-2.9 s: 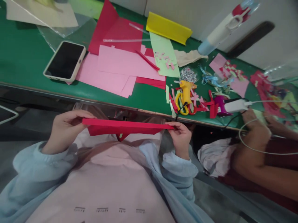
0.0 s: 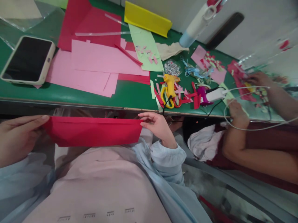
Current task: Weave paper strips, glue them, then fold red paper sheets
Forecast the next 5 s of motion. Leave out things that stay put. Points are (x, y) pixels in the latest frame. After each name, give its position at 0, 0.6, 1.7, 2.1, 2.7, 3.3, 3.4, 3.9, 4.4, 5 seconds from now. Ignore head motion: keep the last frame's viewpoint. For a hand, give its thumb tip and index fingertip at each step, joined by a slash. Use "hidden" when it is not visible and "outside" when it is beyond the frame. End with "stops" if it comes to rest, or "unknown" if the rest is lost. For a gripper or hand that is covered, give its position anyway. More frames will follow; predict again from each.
red paper sheet: (95, 131) (122, 130) (112, 131) (113, 130) (114, 129) (111, 118) (109, 114) (96, 115) (109, 125) (109, 128)
right hand: (140, 123)/(137, 116) (134, 118)/(135, 107) (118, 114)/(118, 112) (117, 114)/(118, 112) (117, 117)/(119, 116) (116, 107)/(120, 105) (115, 105)/(119, 101) (117, 113)/(117, 108) (124, 122)/(121, 114) (131, 123)/(127, 114)

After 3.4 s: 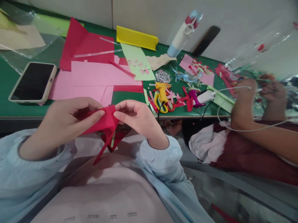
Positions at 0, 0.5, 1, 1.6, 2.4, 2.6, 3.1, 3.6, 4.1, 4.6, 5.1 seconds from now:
red paper sheet: (105, 124) (95, 126) (107, 134) (108, 136) (113, 135) (111, 136) (112, 134) (112, 135) stops
left hand: (102, 112)/(100, 115) (76, 93)/(75, 92) (81, 113)/(79, 113) (78, 122)/(77, 121) (104, 126)/(105, 127) (104, 125)/(105, 127) (105, 125)/(106, 128) (108, 127)/(107, 130) (106, 126)/(105, 127) (109, 127)/(105, 130) (108, 127)/(106, 129)
right hand: (110, 115)/(114, 111) (113, 122)/(113, 118) (122, 130)/(118, 123) (129, 130)/(124, 122) (105, 121)/(105, 123) (105, 121)/(105, 122) (105, 121)/(107, 122) (107, 124)/(108, 123) stops

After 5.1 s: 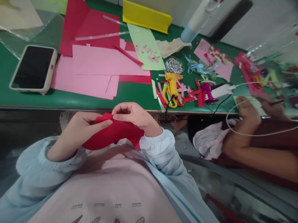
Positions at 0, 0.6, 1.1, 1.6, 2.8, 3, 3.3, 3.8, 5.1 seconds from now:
red paper sheet: (115, 131) (114, 131) (112, 130) (112, 123) (111, 131) (111, 131) (111, 131) (113, 131) (105, 104)
left hand: (113, 121)/(110, 123) (112, 123)/(108, 120) (112, 121)/(109, 121) (108, 117)/(104, 114) (105, 120)/(103, 114) (106, 119)/(103, 113) (105, 117)/(103, 113) (105, 119)/(100, 115) (90, 81)/(69, 59)
right hand: (111, 118)/(113, 117) (110, 120)/(113, 118) (111, 118)/(113, 116) (111, 110)/(112, 111) (106, 113)/(106, 110) (110, 114)/(108, 112) (111, 114)/(110, 112) (113, 114)/(111, 111) (126, 89)/(128, 85)

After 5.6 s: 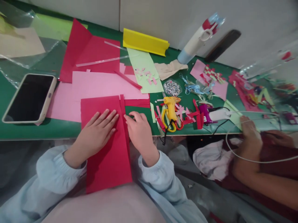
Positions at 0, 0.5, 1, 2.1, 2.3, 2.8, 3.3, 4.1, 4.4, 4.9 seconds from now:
red paper sheet: (106, 141) (107, 138) (108, 137) (105, 135) (105, 135) (106, 135) (106, 134) (107, 135) (107, 135) (106, 127)
right hand: (129, 121)/(124, 116) (129, 127)/(123, 118) (128, 128)/(123, 117) (127, 128)/(122, 119) (127, 128)/(122, 118) (129, 130)/(123, 121) (128, 130)/(123, 120) (128, 131)/(123, 120) (130, 130)/(123, 120) (128, 126)/(123, 116)

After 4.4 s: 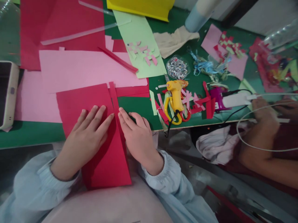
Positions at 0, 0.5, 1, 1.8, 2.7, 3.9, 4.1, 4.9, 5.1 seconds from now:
red paper sheet: (98, 135) (94, 127) (95, 126) (95, 129) (93, 126) (93, 123) stops
left hand: (104, 130)/(114, 114) (102, 124)/(114, 112) (104, 127)/(115, 112) stops

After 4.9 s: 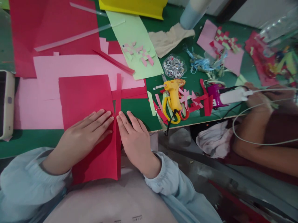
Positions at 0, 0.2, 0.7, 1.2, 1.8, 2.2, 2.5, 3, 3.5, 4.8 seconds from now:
red paper sheet: (91, 128) (93, 127) (91, 126) (91, 125) (91, 125) (91, 125) (91, 126) (91, 122) stops

